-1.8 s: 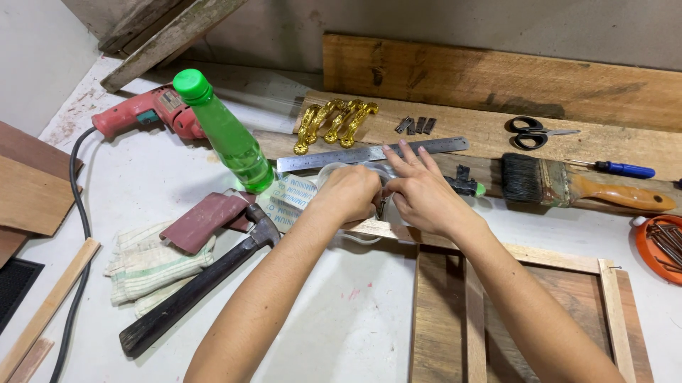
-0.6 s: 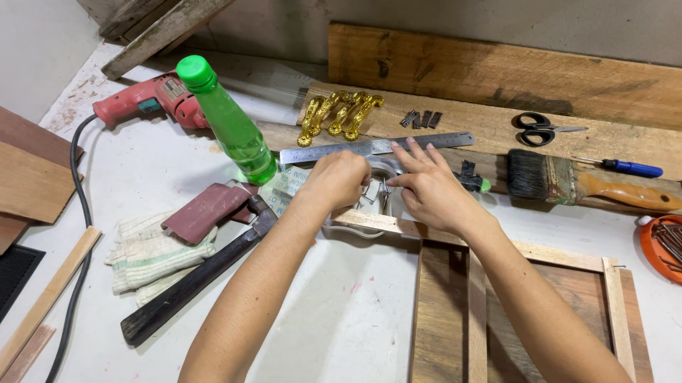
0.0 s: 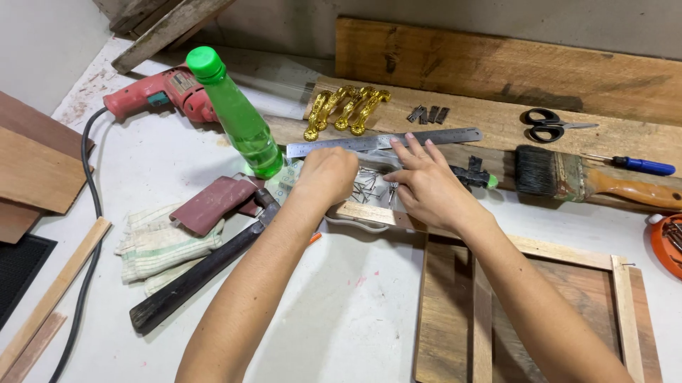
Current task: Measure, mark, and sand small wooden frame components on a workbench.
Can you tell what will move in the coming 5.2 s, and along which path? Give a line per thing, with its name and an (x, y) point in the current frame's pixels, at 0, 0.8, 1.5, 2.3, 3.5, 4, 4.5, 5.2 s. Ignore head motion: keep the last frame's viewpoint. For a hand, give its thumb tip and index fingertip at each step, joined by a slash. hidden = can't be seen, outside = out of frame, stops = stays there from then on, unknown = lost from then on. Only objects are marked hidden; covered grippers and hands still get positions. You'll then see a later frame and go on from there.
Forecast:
claw hammer with black handle: (215, 259) (215, 259) (215, 259) (215, 259) (213, 247) (202, 250) (248, 266) (417, 345)
small metal nail: hidden hidden hidden (360, 173) (229, 298) (269, 313) outside hidden
left hand: (339, 176)/(344, 174) (333, 176)/(331, 171) (333, 181)/(333, 174) (356, 177)/(352, 174) (242, 268)/(236, 252) (236, 273)/(230, 247) outside/(281, 360) outside
right hand: (402, 187)/(388, 180) (366, 192)/(352, 187) (376, 221)/(367, 223) (374, 199)/(362, 177) (240, 303)/(235, 294) (276, 319)/(266, 305) outside outside

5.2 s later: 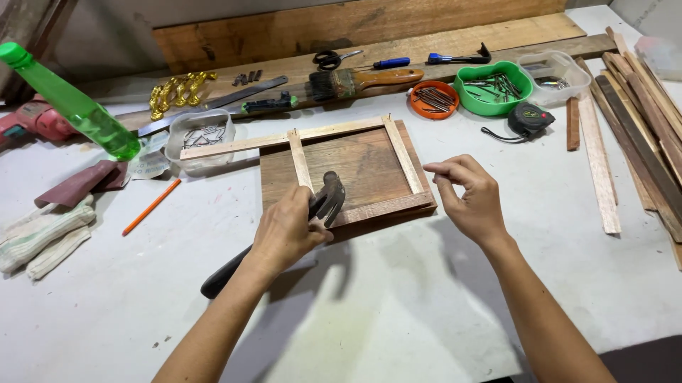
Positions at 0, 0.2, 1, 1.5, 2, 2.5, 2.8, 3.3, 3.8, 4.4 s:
claw hammer with black handle: (286, 232) (282, 234) (280, 235) (280, 235) (283, 236) (317, 219) (365, 215) (380, 212) stops
short reddish wooden strip: (377, 210) (377, 210) (372, 212) (373, 211) (377, 209) (357, 209) stops
small metal nail: hidden hidden hidden hidden hidden (436, 184) (429, 191) (424, 194) stops
left hand: (328, 240)/(307, 210) (325, 241)/(307, 215) (319, 237)/(305, 218) (320, 234)/(307, 215) (322, 235)/(308, 219) (350, 208)/(339, 211) (395, 206)/(390, 201) (409, 203)/(404, 197) (406, 205)/(400, 205) (405, 204)/(398, 203)
right hand: (438, 177)/(426, 166) (434, 198)/(431, 176) (428, 207)/(423, 182) (433, 207)/(424, 180) (433, 206)/(427, 181) (438, 187)/(436, 177) (434, 191)/(430, 186) (433, 197)/(428, 189) (433, 199)/(428, 189) (428, 197)/(434, 183)

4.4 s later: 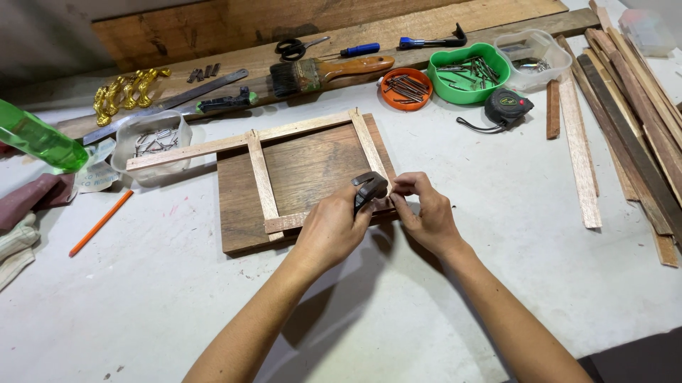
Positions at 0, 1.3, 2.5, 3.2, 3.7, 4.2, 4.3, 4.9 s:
left hand: (366, 208)/(360, 206) (379, 198)/(367, 195) (378, 197)/(365, 196) (380, 184)/(366, 181) (381, 193)/(366, 195) (384, 179)/(371, 177) (379, 193)/(366, 193) (384, 187)/(375, 185)
right hand: (393, 197)/(398, 182) (393, 196)/(410, 182) (390, 197)/(410, 179) (390, 197)/(412, 173) stops

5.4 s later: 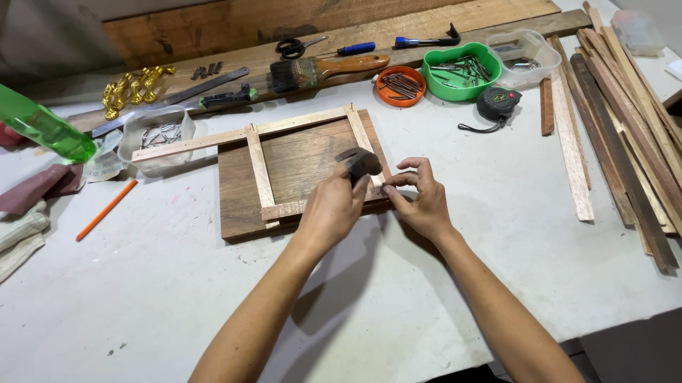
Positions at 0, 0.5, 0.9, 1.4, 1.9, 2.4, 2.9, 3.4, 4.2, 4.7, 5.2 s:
claw hammer with black handle: (335, 204) (308, 212) (303, 215) (314, 214) (336, 208) (333, 206) (327, 204) (328, 201) (325, 206) (323, 207) (339, 203)
light wooden frame with long rail: (287, 134) (287, 134) (287, 134) (287, 134) (287, 134) (287, 134) (283, 131) (279, 133) (268, 138) stops
short reddish wooden strip: (298, 207) (332, 202) (329, 202) (335, 202) (297, 212) (293, 213) (282, 215) (280, 217) (278, 220) (288, 220) (301, 219)
left hand: (366, 177)/(358, 186) (330, 216)/(321, 193) (326, 214)/(321, 194) (334, 220)/(325, 191) (362, 202)/(356, 183) (351, 204)/(357, 194) (346, 206)/(341, 180) (343, 213)/(334, 179) (345, 209)/(338, 184) (358, 212)/(342, 188) (373, 179)/(362, 176)
right hand: (387, 189)/(402, 168) (387, 205)/(387, 151) (385, 200)/(379, 161) (376, 208)/(381, 174) (382, 203)/(381, 188) (382, 204)/(379, 181) (367, 182)/(387, 172) (369, 177)/(386, 172) (390, 194)/(384, 176) (386, 189)/(385, 182) (385, 190)/(386, 183)

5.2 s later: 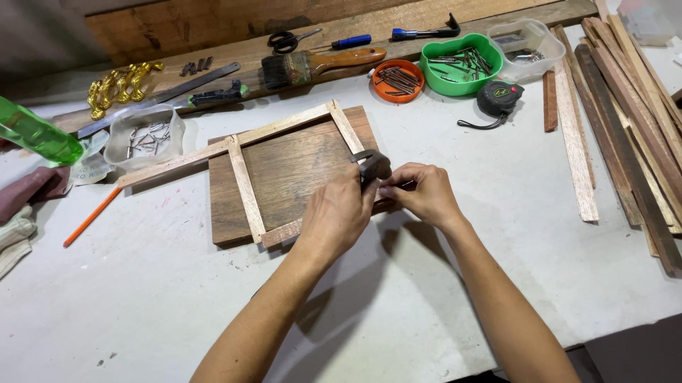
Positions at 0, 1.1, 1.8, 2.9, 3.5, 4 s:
claw hammer with black handle: (337, 206) (339, 212) (222, 255) (242, 237) (271, 232) (265, 237)
short reddish wooden strip: (296, 228) (298, 224) (298, 224) (298, 224) (322, 216) (316, 214)
left hand: (371, 182)/(361, 178) (373, 189)/(358, 189) (256, 237)/(248, 232) (263, 223)/(264, 206) (311, 232)/(288, 200) (309, 240)/(290, 200)
right hand: (386, 191)/(386, 184) (391, 189)/(389, 182) (333, 194)/(336, 184) (324, 190)/(322, 178) (368, 179)/(379, 174) (374, 166)/(383, 159)

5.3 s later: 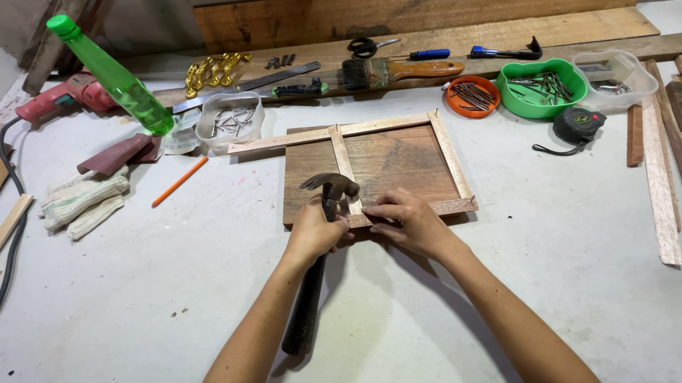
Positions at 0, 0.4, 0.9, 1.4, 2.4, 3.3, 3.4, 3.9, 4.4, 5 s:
claw hammer with black handle: (318, 251) (316, 250) (314, 244) (303, 245) (302, 243) (216, 244) (212, 234) (156, 207) (167, 132) (166, 126)
light wooden frame with long rail: (368, 138) (365, 136) (361, 134) (354, 135) stops
short reddish wooden strip: (435, 207) (429, 206) (423, 203) (415, 204) (415, 200) (395, 199) (395, 199) (395, 199) (395, 199) hidden
left hand: (344, 220)/(345, 206) (342, 217)/(335, 213) (343, 225)/(332, 205) (329, 227)/(317, 199) (324, 224)/(320, 210) (249, 212)/(237, 211) (237, 206)/(224, 208) (186, 179)/(177, 172) (185, 117)/(180, 106) (179, 105)/(181, 106)
right hand: (376, 230)/(365, 212) (371, 228)/(359, 205) (358, 226)/(350, 204) (354, 227)/(343, 211) (353, 227)/(343, 209) (275, 216)/(267, 201) (267, 209)/(252, 197) (230, 150)/(216, 141) (230, 116)/(208, 124) (224, 117)/(207, 119)

